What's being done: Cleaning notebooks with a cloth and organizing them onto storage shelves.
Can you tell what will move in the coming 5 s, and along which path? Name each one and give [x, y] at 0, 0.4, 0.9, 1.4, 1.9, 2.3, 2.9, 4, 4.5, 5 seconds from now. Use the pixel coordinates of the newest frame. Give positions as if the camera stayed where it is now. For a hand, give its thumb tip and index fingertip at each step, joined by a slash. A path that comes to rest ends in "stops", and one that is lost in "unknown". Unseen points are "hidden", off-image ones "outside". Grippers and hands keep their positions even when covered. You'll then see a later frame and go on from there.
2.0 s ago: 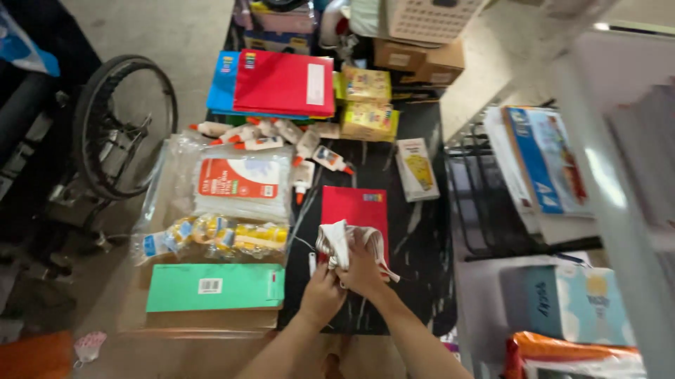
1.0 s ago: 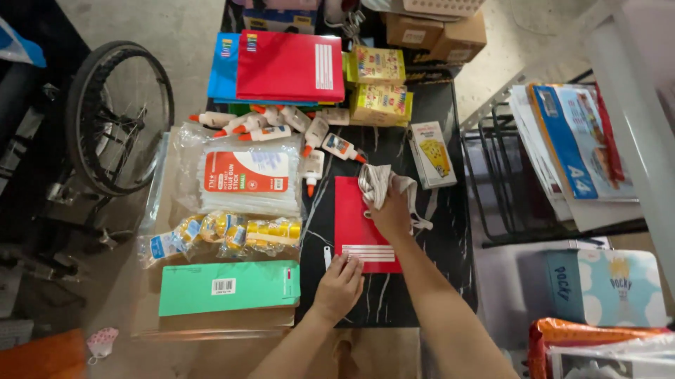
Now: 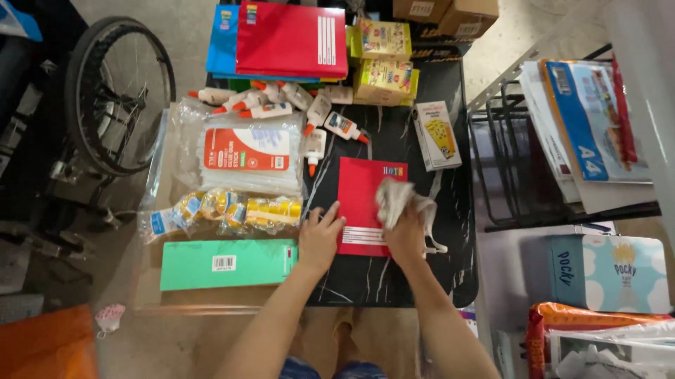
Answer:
white striped cloth: [404, 207] [393, 232] [388, 235] [372, 170] [415, 233] [420, 236] [455, 235] [368, 199] [353, 198] [392, 208]
red notebook: [370, 206] [371, 204] [370, 206] [367, 210] [371, 210] [374, 207] [387, 180] [363, 208] stops
left hand: [338, 227]/[341, 219] [335, 223]/[340, 209] [340, 216]/[336, 218] [345, 247]/[336, 210] [376, 245]/[368, 220] [409, 256]/[385, 221] [329, 208]/[339, 184] [338, 224]/[340, 212] [331, 219]/[340, 214] [345, 225]/[347, 207]
right hand: [379, 221]/[384, 202] [374, 250]/[379, 216] [367, 263]/[377, 223] [353, 176]/[371, 154] [415, 233]/[412, 226] [428, 223]/[415, 219] [472, 207]/[463, 201] [354, 219]/[364, 197] [338, 215]/[362, 186] [370, 208]/[388, 192]

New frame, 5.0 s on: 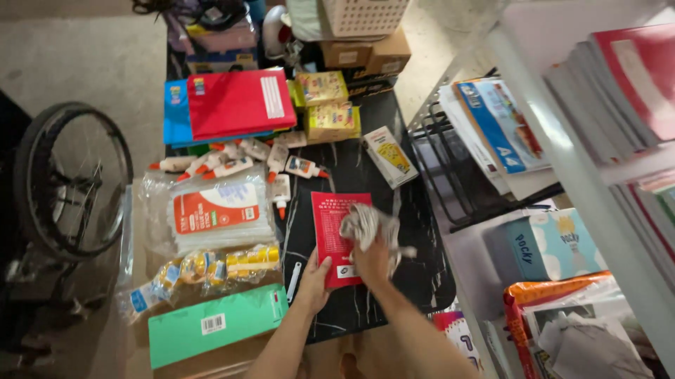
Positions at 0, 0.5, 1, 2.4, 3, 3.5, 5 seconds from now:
white striped cloth: [371, 232] [396, 253] [381, 239] [356, 223] [356, 223] [356, 223] [362, 257]
red notebook: [344, 238] [358, 203] [364, 189] outside [674, 84] hidden hidden
red notebook: [241, 103] [241, 103] [241, 103] [241, 103] [241, 103] [241, 103] [306, 204]
left hand: [332, 257]/[330, 239] [333, 223]/[332, 208] [349, 222]/[362, 211] [619, 13]/[611, 9] [622, 46]/[620, 27] [322, 154]/[321, 151] [289, 205]/[270, 188]
right hand: [351, 236]/[365, 218] [391, 229]/[379, 221] [367, 242]/[369, 226] outside [658, 163]/[672, 146] [390, 150]/[392, 130] [360, 242]/[358, 223]

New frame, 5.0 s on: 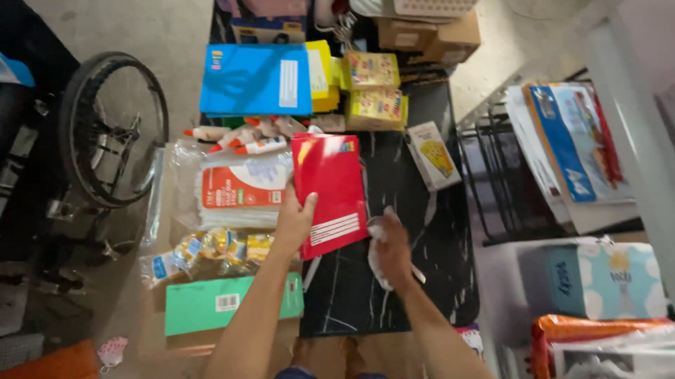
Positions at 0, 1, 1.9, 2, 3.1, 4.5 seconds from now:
white striped cloth: [382, 256] [386, 253] [367, 252] [360, 234] [368, 234] [402, 243]
red notebook: [331, 195] [375, 227] stops
left hand: [313, 194]/[296, 173] [347, 256]/[333, 235] [346, 254]/[341, 235] [346, 256]/[343, 237] [346, 254]/[338, 233] [349, 250]/[342, 230]
right hand: [382, 241]/[382, 220] [382, 248]/[392, 223] [350, 257]/[345, 235] [342, 236]/[343, 214] [351, 236]/[359, 210] [383, 244]/[389, 222]

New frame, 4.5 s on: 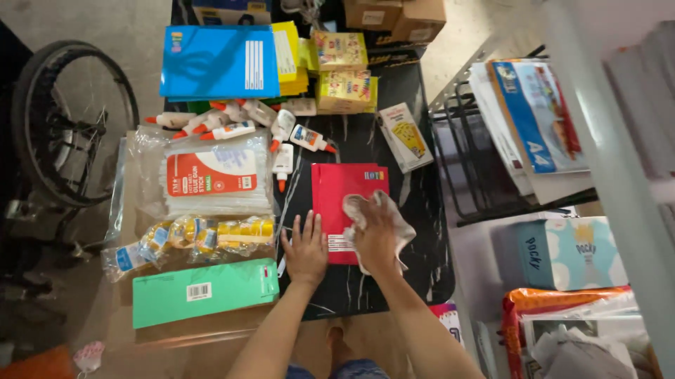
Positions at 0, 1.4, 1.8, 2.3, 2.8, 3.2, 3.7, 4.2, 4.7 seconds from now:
white striped cloth: [377, 225] [345, 232] [339, 227] [343, 195] [357, 243] [343, 255] [341, 218] [323, 204] [348, 231]
red notebook: [351, 213] [345, 229] [346, 229] [346, 230] [344, 228] [350, 225] stops
left hand: [324, 236]/[316, 216] [316, 221]/[326, 215] [326, 226]/[326, 211] [326, 227]/[328, 216] [323, 222]/[326, 211] [321, 219]/[329, 213] [326, 222]/[327, 211] stops
right hand: [357, 227]/[362, 204] [339, 219]/[346, 198] [330, 222]/[330, 195] [331, 195]/[334, 169] [352, 245]/[348, 223] [326, 258]/[333, 226] [324, 222]/[327, 195] [304, 210]/[303, 186] [329, 236]/[341, 209]

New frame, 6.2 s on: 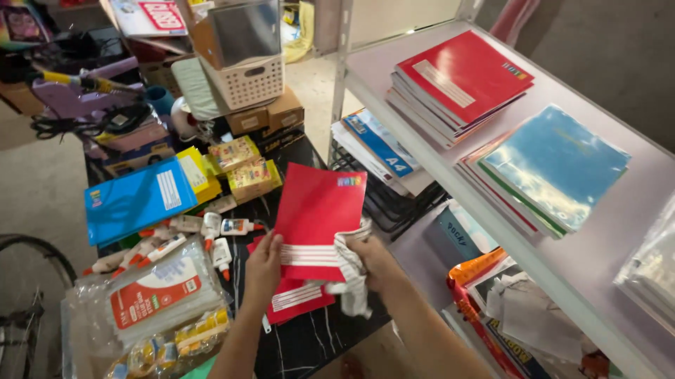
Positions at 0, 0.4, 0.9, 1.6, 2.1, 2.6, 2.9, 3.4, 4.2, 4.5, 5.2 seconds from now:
white striped cloth: [353, 268] [466, 159] [511, 110] [384, 180] [273, 263] [285, 276] [288, 237] [293, 242] [287, 253] [282, 269] [303, 235]
red notebook: [319, 222] [445, 73] [462, 68] [429, 79] stops
red notebook: [293, 288] [293, 288] [293, 288] [293, 288] [252, 267] stops
left hand: [276, 238]/[272, 231] [347, 115]/[355, 105] [394, 54]/[399, 52] [274, 257]/[265, 245] [284, 316]/[278, 304] [295, 316]/[278, 303] [296, 316]/[278, 298] [295, 317]/[278, 299] [294, 315]/[277, 299] [293, 312]/[279, 308] [295, 313]/[282, 307]
right hand: [345, 238]/[336, 232] [471, 120]/[466, 121] [502, 88]/[506, 94] [375, 184]/[383, 179] [261, 288]/[253, 266] [268, 298]/[263, 267] [272, 252]/[269, 230] [277, 258]/[273, 233] [271, 270]/[270, 239] [273, 297]/[260, 265] [288, 247]/[293, 222]

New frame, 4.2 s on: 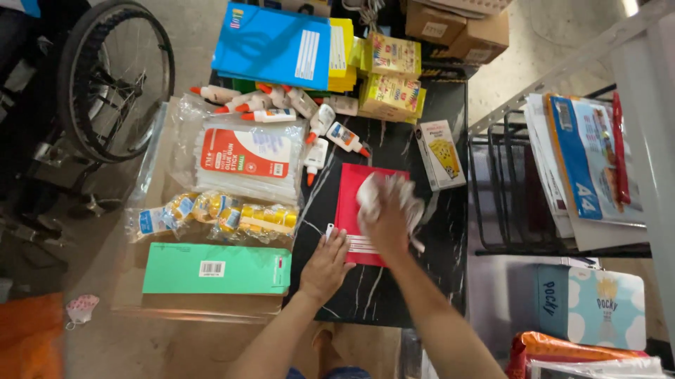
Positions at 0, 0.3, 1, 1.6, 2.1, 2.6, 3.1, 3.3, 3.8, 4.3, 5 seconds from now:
white striped cloth: [388, 205] [371, 215] [409, 194] [429, 234] [383, 241] [387, 183] [406, 217] [397, 236] [503, 248] outside outside
red notebook: [370, 215] [374, 210] [376, 212] [401, 197] [390, 215] [382, 216] [382, 215] [387, 216] [508, 197] outside outside
left hand: [353, 263]/[347, 238] [355, 261]/[345, 249] [355, 263]/[348, 249] [404, 237]/[397, 222] [354, 216]/[370, 220] [359, 226]/[361, 216] [358, 224]/[362, 213] [357, 216]/[367, 211] [458, 217]/[472, 216] outside [625, 74]/[623, 47]
right hand: [361, 210]/[380, 179] [345, 235]/[353, 196] [386, 195]/[408, 175] [422, 225]/[429, 219] [364, 240]/[374, 212] [364, 192]/[371, 164] [379, 222]/[400, 203] [377, 230]/[406, 210] [509, 226]/[519, 212] outside outside

